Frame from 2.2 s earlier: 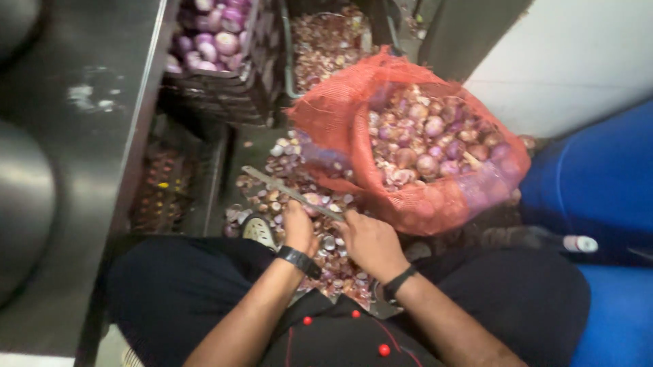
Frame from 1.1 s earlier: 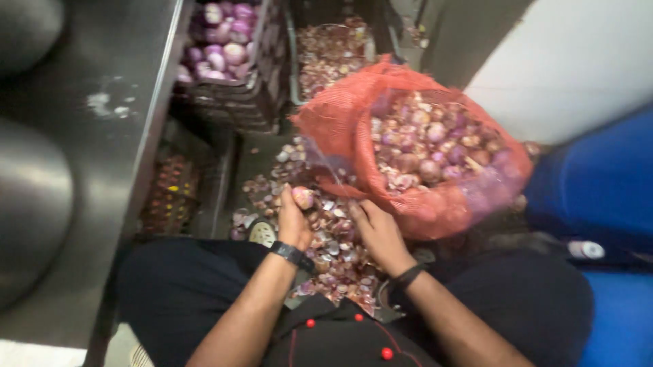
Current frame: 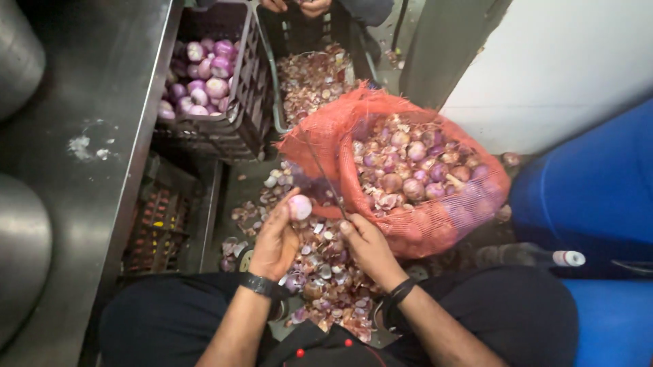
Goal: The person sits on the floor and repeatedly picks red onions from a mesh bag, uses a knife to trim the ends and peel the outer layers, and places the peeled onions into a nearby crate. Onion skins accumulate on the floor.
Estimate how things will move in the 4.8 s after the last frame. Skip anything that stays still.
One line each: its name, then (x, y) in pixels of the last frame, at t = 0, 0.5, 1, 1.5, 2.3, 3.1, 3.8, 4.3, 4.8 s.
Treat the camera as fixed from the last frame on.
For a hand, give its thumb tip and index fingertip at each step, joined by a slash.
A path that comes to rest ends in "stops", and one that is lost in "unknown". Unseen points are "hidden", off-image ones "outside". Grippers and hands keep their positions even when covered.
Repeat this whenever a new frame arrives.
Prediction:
long knife with red handle: (325, 178) (309, 184) (305, 190) (323, 186) (335, 168) (361, 168) (331, 183) (337, 177) (353, 176)
small red onion: (299, 207) (313, 216) (317, 218) (327, 223) (334, 230) (329, 231) (333, 238) (333, 234) (339, 240)
left hand: (286, 210)/(297, 194) (301, 215)/(313, 210) (318, 224)/(313, 206) (324, 227)/(322, 211) (334, 238)/(333, 218) (336, 237)/(336, 218) (339, 249)/(334, 227) (341, 244)/(331, 224) (342, 243)/(342, 228)
right hand: (343, 224)/(336, 223) (342, 232)/(338, 215) (341, 233)/(340, 228) (342, 230)/(344, 215) (351, 229)/(356, 227) (360, 223)/(357, 226) (340, 239)/(341, 227) (348, 237)/(344, 227) (349, 228)/(347, 227)

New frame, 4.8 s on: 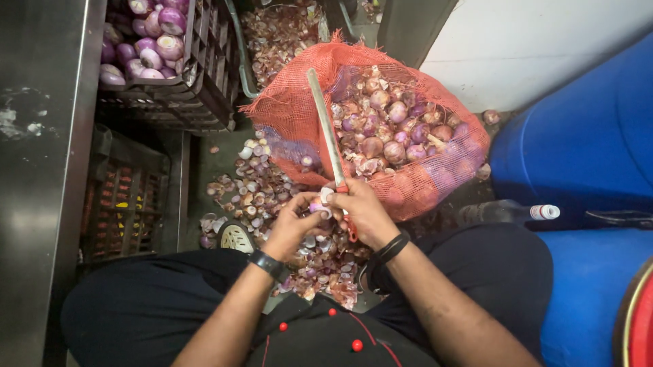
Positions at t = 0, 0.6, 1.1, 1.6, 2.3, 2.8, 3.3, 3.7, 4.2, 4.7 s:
long knife with red handle: (330, 140) (327, 140) (327, 145) (286, 148) (263, 190) (280, 155) (250, 218) (253, 217) (264, 202) (243, 234)
small red onion: (319, 208) (326, 213) (286, 181) (304, 203) (298, 217) (294, 197) (300, 209) (300, 216) (303, 218) (274, 189)
left hand: (322, 211)/(322, 195) (328, 222)/(327, 204) (281, 188)/(282, 176) (293, 194)/(307, 186) (297, 195)/(310, 203) (283, 184)/(295, 185) (295, 192)/(299, 204) (303, 200)/(304, 213) (304, 202)/(308, 214) (267, 173)/(277, 180)
right hand: (328, 195)/(326, 195) (326, 194)/(325, 197) (332, 191)/(338, 192) (313, 210)/(327, 195) (304, 221)/(325, 218) (311, 208)/(327, 200) (302, 231)/(322, 227) (308, 226)/(327, 222) (307, 229)/(327, 218) (300, 251)/(315, 253)

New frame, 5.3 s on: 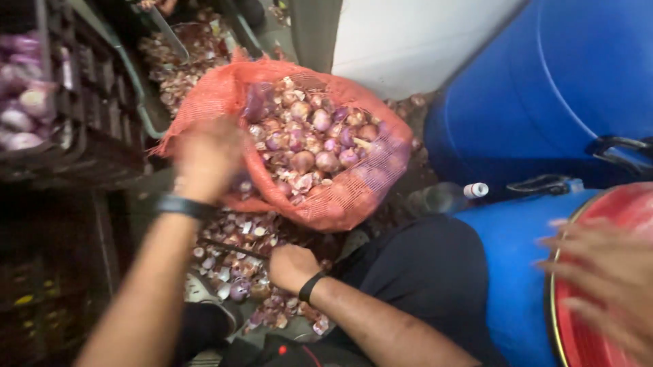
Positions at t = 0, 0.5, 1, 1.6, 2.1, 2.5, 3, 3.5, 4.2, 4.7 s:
long knife with red handle: (237, 249) (244, 216) (253, 179) (186, 241) (216, 192) (236, 154) (252, 194) (267, 177) (270, 146) (257, 173)
red onion: (326, 161) (329, 152) (183, 245) (209, 233) (206, 233) (239, 227) (224, 238) (228, 241) (238, 242) (229, 233)
left hand: (236, 137)/(232, 130) (334, 169)/(327, 140) (166, 230)/(186, 229) (190, 225)/(210, 221) (202, 224)/(222, 221) (235, 228)/(239, 207) (213, 222)/(234, 223) (219, 228)/(234, 222) (225, 227)/(248, 224) (216, 224)/(236, 217)
right hand: (277, 266)/(279, 266) (267, 263)/(263, 251) (281, 208)/(278, 223) (251, 258)/(260, 251) (250, 240)/(248, 235) (253, 234)/(253, 220) (251, 240)/(258, 215) (269, 222)/(273, 218) (274, 212)/(278, 214) (266, 229)/(273, 224)

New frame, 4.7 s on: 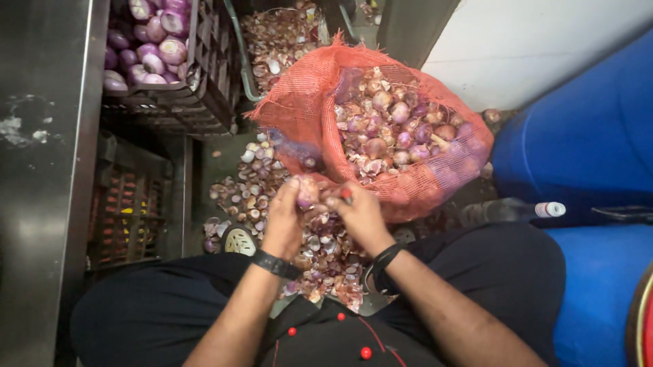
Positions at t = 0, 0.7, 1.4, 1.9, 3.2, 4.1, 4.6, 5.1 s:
long knife with red handle: (335, 148) (309, 141) (304, 160) (269, 194) hidden (306, 206) (293, 208) (317, 170)
red onion: (306, 193) (298, 196) (287, 188) (281, 193) hidden hidden hidden hidden
brown-skinned red onion: (374, 149) (374, 149) (374, 149) (374, 149) (375, 142) (274, 199) (305, 210) (282, 205)
left hand: (294, 184)/(310, 183) (293, 191)/(291, 186) (260, 175)/(285, 174) (258, 185)/(271, 185) (373, 160)/(381, 141) (261, 180)/(280, 191) (291, 199)/(307, 205) (272, 192)/(300, 194)
right hand: (332, 201)/(338, 198) (318, 211)/(323, 202) (328, 198)/(335, 194) (315, 221)/(330, 219) (312, 233)/(314, 235) (350, 242)/(355, 236) (343, 244)/(351, 233) (344, 203)/(343, 206)

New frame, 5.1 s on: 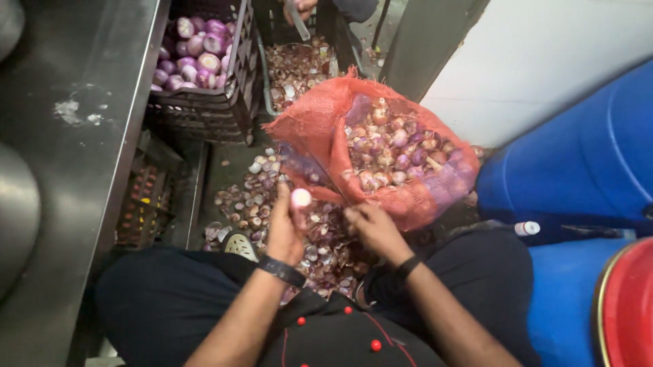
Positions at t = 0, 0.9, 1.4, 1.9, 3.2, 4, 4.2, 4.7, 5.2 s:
long knife with red handle: (326, 178) (328, 181) (306, 206) (342, 165) (332, 181) (321, 184) (360, 153) (322, 161) (325, 167)
brown-skinned red onion: (300, 200) (299, 205) (307, 211) (329, 209) (301, 182) (331, 200) (326, 195) (348, 207) (347, 206)
left hand: (287, 191)/(311, 196) (282, 195)/(300, 197) (293, 205)/(305, 210) (323, 204)/(326, 198) (305, 193)/(296, 171) (319, 201)/(322, 195) (324, 205)/(318, 187) (341, 227)/(335, 203) (341, 224)/(336, 200)
right hand: (349, 209)/(347, 212) (360, 219)/(361, 223) (344, 239)/(355, 241) (353, 216)/(348, 220) (374, 234)/(368, 196) (358, 237)/(356, 215) (367, 214)/(365, 202) (352, 222)/(353, 209) (353, 223)/(351, 206)

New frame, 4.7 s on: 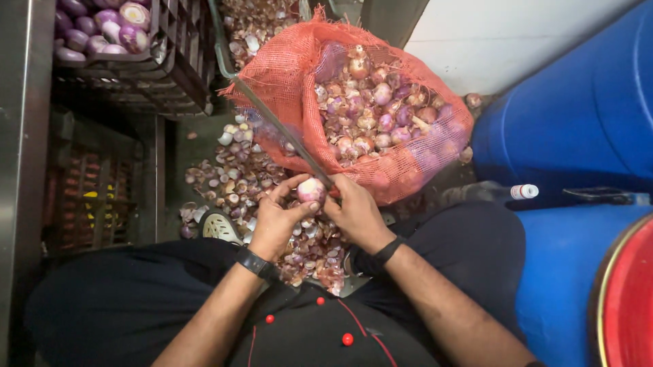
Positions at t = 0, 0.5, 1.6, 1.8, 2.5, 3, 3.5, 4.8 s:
long knife with red handle: (286, 133) (290, 139) (307, 130) (313, 119) (317, 117) (324, 132) (308, 152) (262, 192)
left hand: (314, 206)/(307, 178) (315, 203)/(308, 175) (309, 194)/(302, 173) (317, 202)/(314, 179) (314, 196)/(309, 172) (331, 209)/(321, 183) (124, 32)/(152, 41) (228, 168)/(248, 163)
right hand: (326, 200)/(327, 184) (327, 201)/(324, 181) (332, 195)/(329, 170) (333, 189)/(326, 175) (336, 189)/(337, 176) (336, 196)/(334, 190) (316, 203)/(325, 200) (312, 214)/(322, 210)

